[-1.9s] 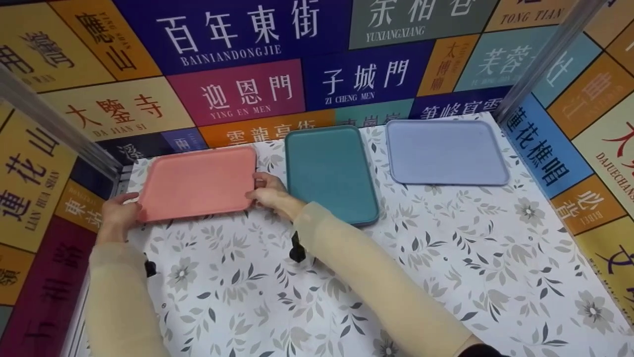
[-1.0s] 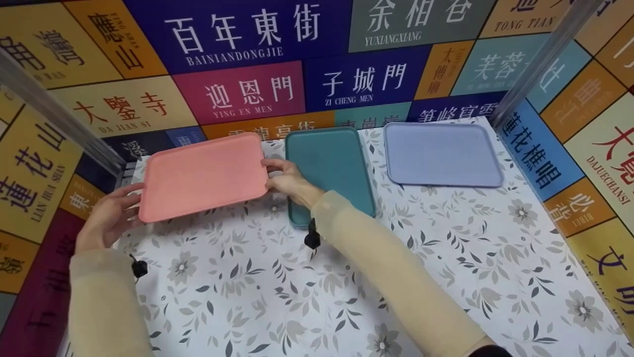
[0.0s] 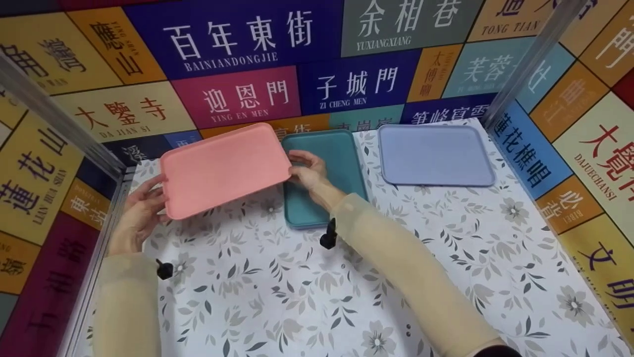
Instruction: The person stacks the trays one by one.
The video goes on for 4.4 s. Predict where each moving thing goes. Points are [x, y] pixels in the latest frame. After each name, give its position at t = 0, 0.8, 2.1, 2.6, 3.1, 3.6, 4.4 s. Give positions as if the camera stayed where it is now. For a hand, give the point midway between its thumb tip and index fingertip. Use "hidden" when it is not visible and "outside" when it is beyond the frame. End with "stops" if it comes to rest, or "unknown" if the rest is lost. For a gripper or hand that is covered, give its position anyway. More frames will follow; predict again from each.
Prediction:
pink tray: [226, 171] [243, 169] [243, 179] [245, 189] [255, 182] [280, 174] [321, 173]
left hand: [178, 180] [199, 188] [195, 179] [213, 182] [223, 180] [246, 174] [288, 176]
right hand: [295, 159] [288, 172] [290, 176] [295, 171] [303, 161] [325, 153] [361, 155]

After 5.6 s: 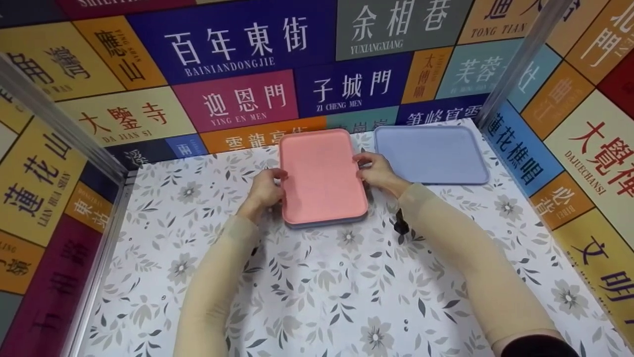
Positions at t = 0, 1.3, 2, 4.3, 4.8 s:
lavender blue tray: [431, 155] [431, 155] [431, 155] [438, 144] [432, 150]
left hand: [292, 177] [344, 157] [381, 158] [389, 143] [383, 146]
right hand: [362, 163] [395, 151] [451, 141] [495, 147] [491, 144]

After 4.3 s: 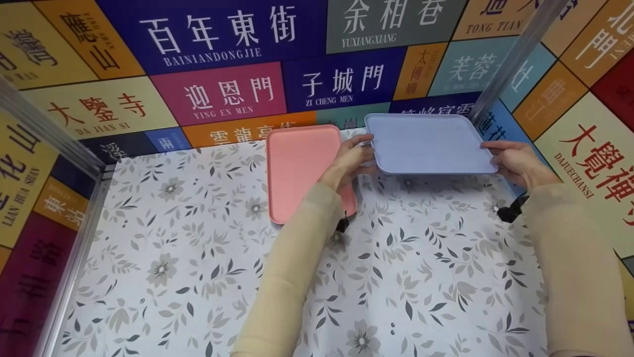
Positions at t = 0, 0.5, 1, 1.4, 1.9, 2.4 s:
lavender blue tray: [430, 144] [424, 149] [418, 142] [412, 141] [410, 142] hidden
left hand: [379, 141] [373, 145] [370, 140] [369, 141] [367, 146] unknown
right hand: [487, 147] [483, 144] [486, 140] [458, 156] [448, 158] unknown

